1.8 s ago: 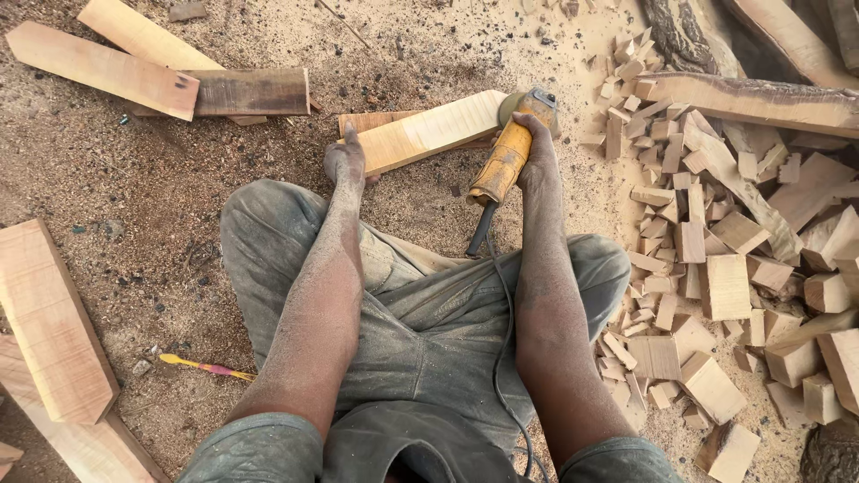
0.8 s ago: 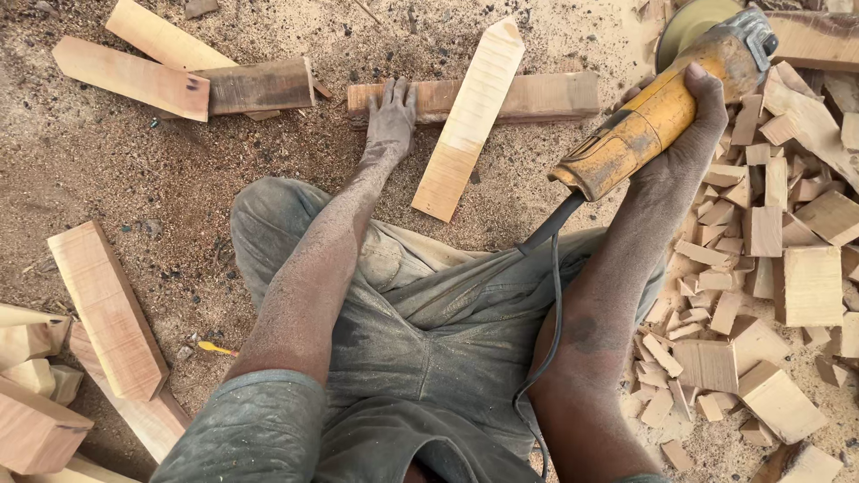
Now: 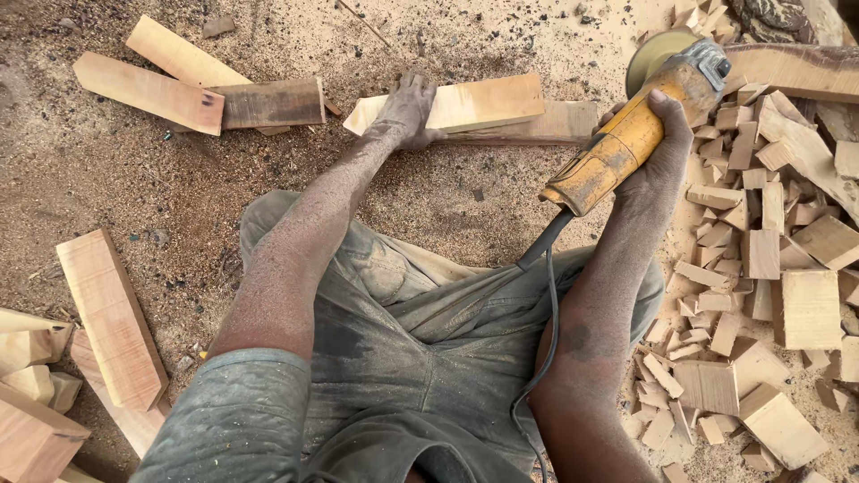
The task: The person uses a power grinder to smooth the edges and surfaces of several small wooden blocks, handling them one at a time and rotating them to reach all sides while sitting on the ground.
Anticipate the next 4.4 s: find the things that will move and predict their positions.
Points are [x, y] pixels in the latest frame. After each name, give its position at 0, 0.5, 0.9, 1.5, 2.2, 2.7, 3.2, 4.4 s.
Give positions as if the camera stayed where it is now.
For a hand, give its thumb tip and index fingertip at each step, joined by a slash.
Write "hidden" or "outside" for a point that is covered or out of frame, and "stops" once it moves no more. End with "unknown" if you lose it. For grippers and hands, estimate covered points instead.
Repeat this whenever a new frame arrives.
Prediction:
yellow angle grinder: [635, 129] [517, 134] [501, 128] [511, 138] [500, 127] [523, 135] [576, 113] [423, 148]
pale pointed wooden block: [450, 107] [441, 103] [441, 109] [442, 108] [438, 109] [441, 103] [444, 111] [482, 110]
left hand: [443, 143]/[436, 81] [401, 150]/[386, 86] [397, 149]/[392, 94] [393, 150]/[385, 94] [392, 151]/[385, 93] [398, 150]/[383, 89] [396, 137]/[371, 118] [417, 127]/[402, 99]
right hand: [656, 94]/[638, 94] [508, 110]/[516, 113] [490, 105]/[496, 110] [503, 118]/[507, 121] [491, 104]/[498, 113] [522, 107]/[523, 113] [579, 86]/[575, 87] [404, 123]/[415, 129]

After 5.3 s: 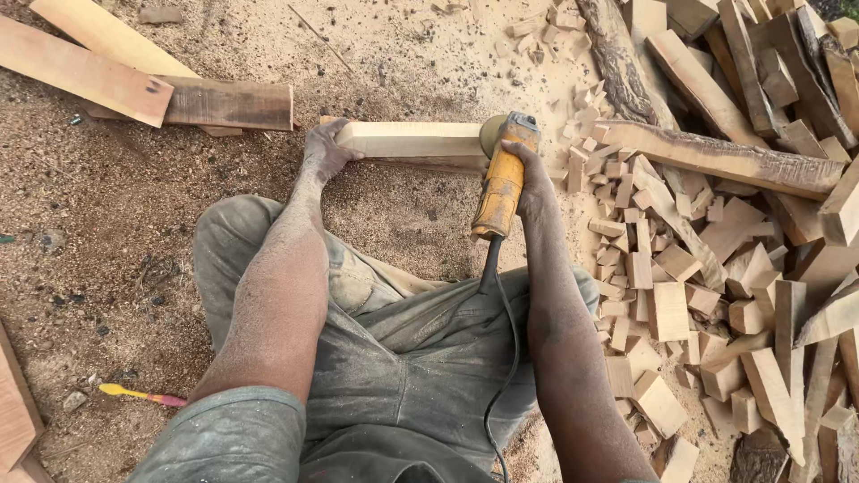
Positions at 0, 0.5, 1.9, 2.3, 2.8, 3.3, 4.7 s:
yellow angle grinder: [506, 172] [535, 175] [441, 161] [491, 161] [460, 179] [453, 173] [573, 153]
pale pointed wooden block: [416, 138] [412, 149] [416, 139] [416, 138] [413, 137] [411, 137] [434, 172]
left hand: [363, 153]/[353, 124] [364, 161]/[359, 117] [381, 169]/[352, 115] [379, 169]/[351, 115] [379, 172]/[353, 114] [376, 171]/[351, 112] [431, 168]/[463, 174]
right hand: [506, 141]/[497, 152] [541, 150]/[530, 155] [434, 139]/[437, 150] [489, 137]/[487, 143] [454, 159]/[452, 165] [449, 153]/[448, 159] [589, 128]/[577, 127]

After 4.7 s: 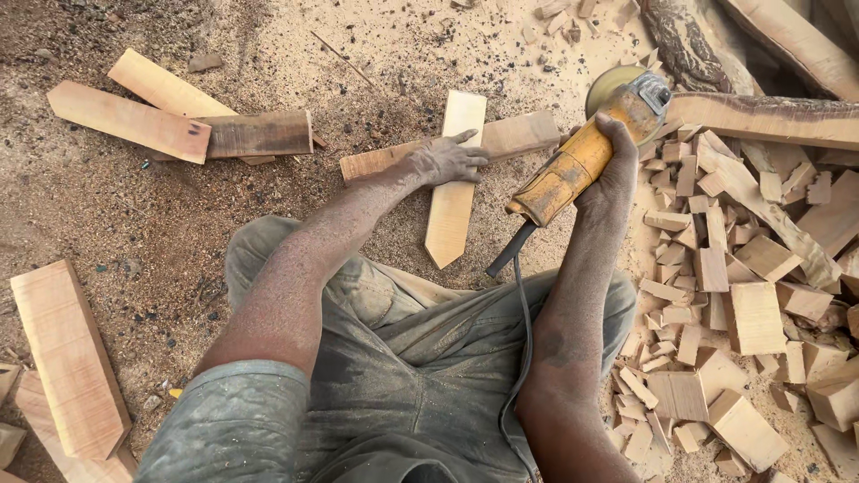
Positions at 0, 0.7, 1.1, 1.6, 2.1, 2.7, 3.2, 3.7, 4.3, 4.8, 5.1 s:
yellow angle grinder: [591, 148] [524, 158] [457, 166] [506, 160] [482, 181] [449, 171] [501, 168] [575, 175] [568, 162] [571, 151] [563, 153]
pale pointed wooden block: [456, 177] [433, 145] [435, 150] [440, 147] [438, 148] [432, 148] [429, 148] [431, 169] outside [92, 339] [92, 339]
dark brown pointed wooden block: [242, 136] [242, 136] [242, 136] [242, 136] [242, 136] [242, 136] [242, 136] [242, 136] [242, 136] [244, 114] [233, 98]
left hand: [454, 174]/[487, 177] [417, 180]/[386, 117] [397, 193]/[375, 141] [392, 185]/[377, 141] [390, 187]/[376, 141] [390, 183]/[375, 140] [393, 187]/[381, 136] [419, 192]/[396, 163] outside [226, 101]/[236, 112] [233, 91]/[239, 114]
right hand: [603, 117]/[598, 117] [525, 131]/[527, 134] [446, 149]/[455, 154] [497, 137]/[500, 142] [472, 164]/[477, 168] [436, 157]/[442, 160] [501, 140]/[507, 146] [578, 148]/[580, 142] [575, 138]/[573, 130] [576, 133]/[576, 126] [566, 133]/[571, 125]

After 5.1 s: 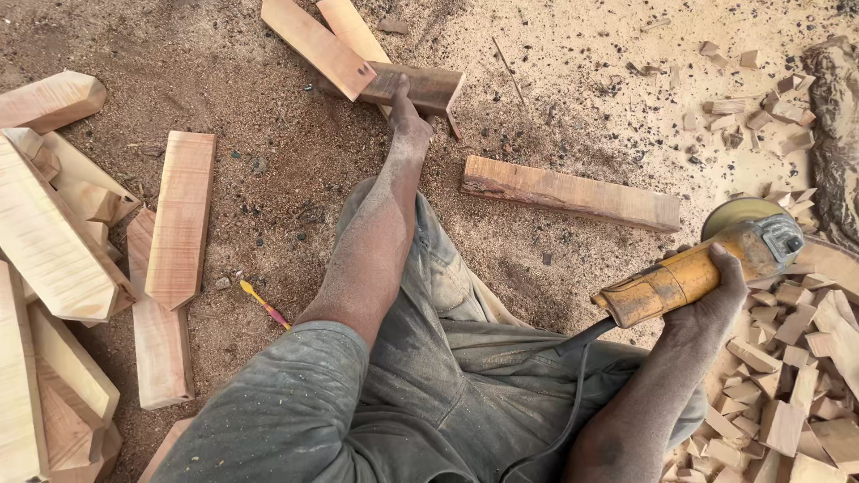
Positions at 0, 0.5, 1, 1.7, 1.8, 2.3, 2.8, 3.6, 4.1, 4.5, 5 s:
yellow angle grinder: [698, 268] [694, 276] [682, 282] [610, 245] [596, 243] [584, 241] [508, 217] [640, 252] [631, 239] [558, 221] [579, 221]
dark brown pointed wooden block: [400, 86] [525, 76] [567, 198] [552, 195] [557, 193] [565, 198] [579, 205] [563, 193] [529, 185] [518, 186] [518, 189]
left hand: [404, 81]/[395, 100] [502, 109]/[494, 97] [496, 196]/[508, 174] [487, 199]/[498, 168] [490, 199]/[499, 164] [498, 203]/[503, 170] [497, 193]/[504, 176] [488, 196]/[491, 160] [465, 175]/[458, 180] [456, 146]/[448, 173] [457, 149]/[452, 174]
right hand: [714, 252]/[717, 244] [718, 258]/[709, 250] [697, 259]/[684, 254] [616, 217]/[609, 224] [602, 216]/[597, 222] [586, 212]/[585, 217] [504, 191]/[506, 199] [646, 220]/[636, 227] [644, 212]/[638, 216] [556, 198]/[558, 204] [577, 197]/[575, 205]

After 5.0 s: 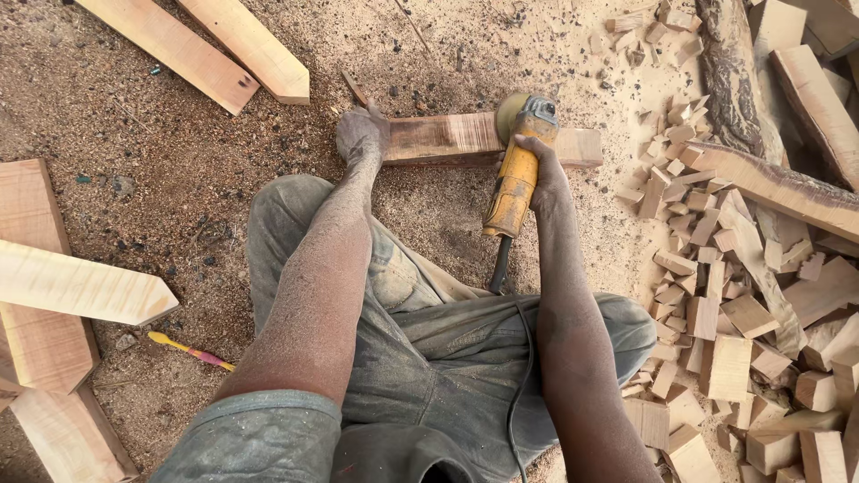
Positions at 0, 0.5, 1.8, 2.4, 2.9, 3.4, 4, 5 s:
yellow angle grinder: [519, 164] [496, 184] [542, 168] [648, 185] [609, 181] [546, 172] [530, 170] [542, 184]
dark brown pointed wooden block: [446, 136] [448, 136] [449, 132] [474, 132] [473, 149] [475, 137] stops
left hand: [372, 101]/[372, 131] [369, 101]/[370, 128] [364, 104]/[360, 125] [467, 171]/[454, 113] [455, 183]/[467, 110] [435, 176]/[416, 104] stops
right hand: [517, 140]/[511, 147] [495, 162]/[493, 168] [550, 137]/[540, 144] [656, 160]/[650, 158] [619, 161]/[607, 160] [547, 151]/[544, 154] [531, 145]/[524, 150] [544, 161]/[540, 165]

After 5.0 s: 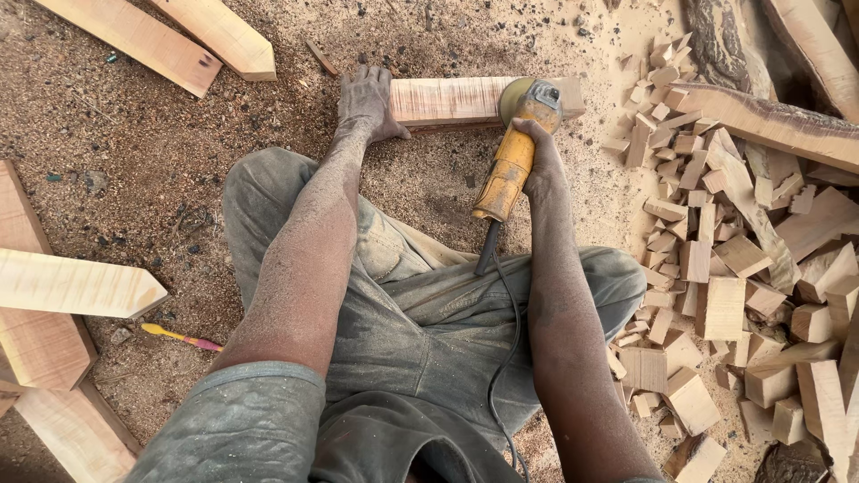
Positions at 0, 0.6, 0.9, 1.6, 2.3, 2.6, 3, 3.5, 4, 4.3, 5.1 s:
yellow angle grinder: [517, 148] [515, 133] [522, 149] [630, 150] [511, 150] [450, 155] [451, 153] [537, 141] [511, 134] [464, 144] [576, 140]
dark brown pointed wooden block: [443, 101] [444, 101] [446, 101] [461, 94] [476, 109] [491, 111] [486, 110] [460, 104] [466, 100] [465, 104] [475, 95]
left hand: [409, 143]/[381, 76] [411, 142]/[381, 78] [410, 140]/[379, 77] [431, 130]/[402, 75] [421, 127]/[404, 94] [422, 125]/[411, 94] [403, 83]/[420, 85] [415, 122]/[352, 62] [418, 119]/[396, 84] [419, 121]/[352, 68] [403, 97]/[401, 79]
right hand: [516, 123]/[515, 128] [518, 106]/[512, 114] [528, 120]/[522, 127] [657, 125]/[635, 121] [509, 122]/[507, 121] [440, 133]/[442, 135] [439, 131]/[442, 134] [540, 111]/[535, 116] [512, 104]/[506, 112] [454, 121]/[456, 125] [593, 111]/[585, 114]

